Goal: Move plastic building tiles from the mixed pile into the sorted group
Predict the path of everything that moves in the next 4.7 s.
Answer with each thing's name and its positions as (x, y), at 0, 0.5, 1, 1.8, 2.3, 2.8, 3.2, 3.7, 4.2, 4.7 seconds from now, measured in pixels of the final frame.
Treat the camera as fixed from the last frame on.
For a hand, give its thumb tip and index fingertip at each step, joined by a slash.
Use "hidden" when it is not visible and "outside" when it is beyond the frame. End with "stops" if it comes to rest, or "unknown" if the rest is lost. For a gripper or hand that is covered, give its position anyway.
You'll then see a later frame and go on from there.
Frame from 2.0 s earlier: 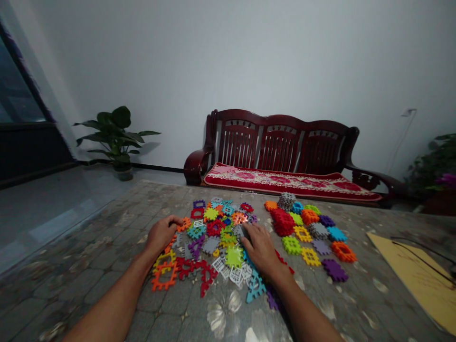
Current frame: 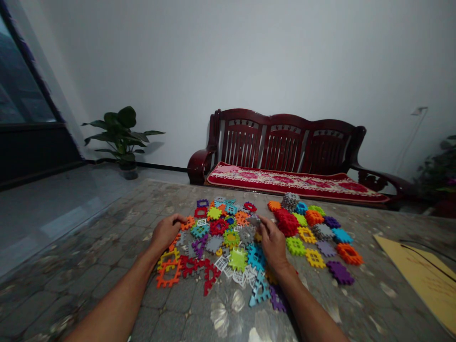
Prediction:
grey square tile: (247, 234) (247, 234) (246, 234) (246, 230) (284, 211) (332, 226) (330, 227) (329, 229) (325, 228) (325, 229)
right hand: (261, 225)/(255, 219) (261, 244)/(248, 225) (248, 242)/(246, 224) (250, 239)/(247, 218) (287, 220)/(286, 199) (335, 236)/(325, 215) (337, 238)/(324, 218) (336, 239)/(323, 221) (335, 236)/(322, 218) (306, 234)/(293, 225)

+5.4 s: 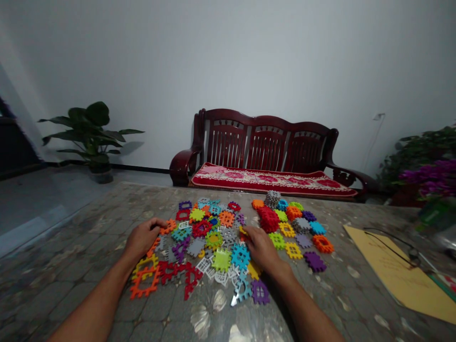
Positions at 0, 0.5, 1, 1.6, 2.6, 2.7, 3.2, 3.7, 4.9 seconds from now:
grey square tile: (195, 247) (195, 247) (195, 247) (195, 247) (195, 228) (194, 228) (202, 238) (208, 248) (262, 214)
left hand: (158, 228)/(164, 228) (159, 229)/(164, 228) (158, 229)/(165, 228) (167, 222)/(168, 221) (195, 230)/(196, 230) (195, 232)/(198, 226) (201, 240)/(206, 225) (210, 250)/(215, 226) (184, 213)/(188, 206)
right hand: (250, 242)/(240, 231) (250, 233)/(247, 220) (251, 232)/(249, 220) (249, 239)/(241, 231) (250, 241)/(240, 235) (250, 241)/(240, 235) (243, 242)/(235, 235) (215, 269)/(210, 241) (264, 223)/(267, 200)

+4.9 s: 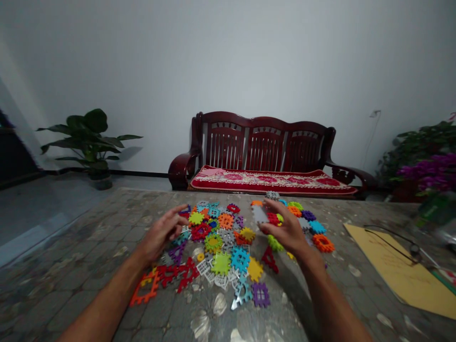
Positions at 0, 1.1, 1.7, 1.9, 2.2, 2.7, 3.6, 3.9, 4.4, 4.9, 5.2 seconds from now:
grey square tile: (260, 215) (302, 222) stops
blue window tile: (241, 259) (241, 259) (241, 259) (241, 259) (241, 259) (230, 259) (233, 244) (229, 243) (229, 241) (232, 236) (235, 230)
left hand: (182, 217)/(186, 210) (150, 225)/(149, 222) (152, 225)/(151, 225) (152, 226)/(151, 225) (152, 226)/(153, 226) (152, 227)/(153, 226) (153, 226)/(154, 226) (153, 226)/(153, 226) (153, 226)/(153, 226) (154, 227)/(155, 226) (162, 229)/(163, 228)
right hand: (263, 224)/(265, 201) (307, 227)/(305, 208) (306, 224)/(302, 209) (280, 241)/(274, 225) (238, 332)/(228, 265) (237, 268)/(225, 257) (242, 250)/(231, 232) (230, 252)/(228, 236) (233, 247)/(228, 239) (240, 238)/(234, 232) (242, 231)/(239, 229)

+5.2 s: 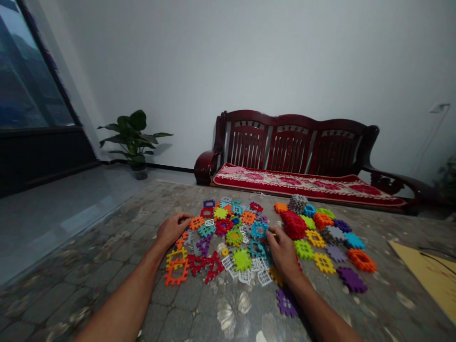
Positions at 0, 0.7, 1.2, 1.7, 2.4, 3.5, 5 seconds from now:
light blue square tile: hidden hidden hidden hidden hidden (231, 212) (228, 226)
left hand: (190, 220)/(191, 219) (196, 215)/(197, 217) (227, 211)/(228, 205) (228, 206)/(231, 207) unknown
right hand: (267, 232)/(263, 230) (267, 235)/(261, 230) (267, 239)/(259, 234) (267, 239)/(258, 236) (267, 240)/(258, 237) (268, 242)/(257, 238) (268, 244)/(257, 239)

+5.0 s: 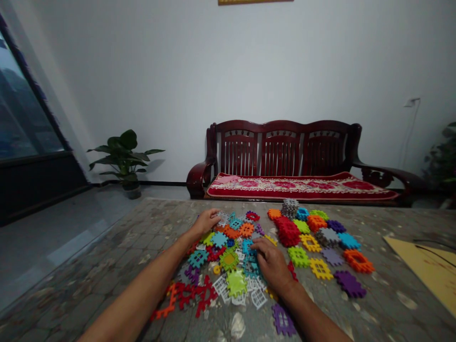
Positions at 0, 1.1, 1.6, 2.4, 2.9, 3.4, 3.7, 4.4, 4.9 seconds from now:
light blue square tile: hidden (237, 225) (234, 219) hidden hidden hidden hidden (222, 241) (222, 241)
left hand: (223, 219)/(223, 217) (238, 230)/(241, 224) (233, 213)/(234, 215) (251, 225)/(254, 218) (246, 228)/(248, 225) (239, 230)/(241, 230) (237, 227)/(239, 226) (211, 213)/(214, 216) (198, 217)/(201, 219)

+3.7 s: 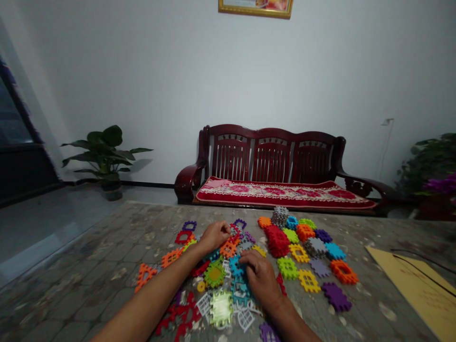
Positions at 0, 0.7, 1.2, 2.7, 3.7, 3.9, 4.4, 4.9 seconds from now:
grey square tile: hidden hidden hidden hidden (240, 240) (244, 244) (242, 253) (268, 234)
left hand: (226, 236)/(229, 235) (199, 221)/(202, 223) (185, 225)/(187, 227) (225, 233)/(230, 224) (229, 237)/(232, 241) (235, 243)/(235, 249) (230, 251)/(237, 253) (164, 240)/(163, 233)
right hand: (251, 270)/(238, 266) (249, 267)/(238, 267) (249, 267)/(238, 266) (253, 268)/(240, 263) (249, 254)/(248, 241) (245, 256)/(250, 236) (243, 263)/(245, 240) (269, 241)/(271, 222)

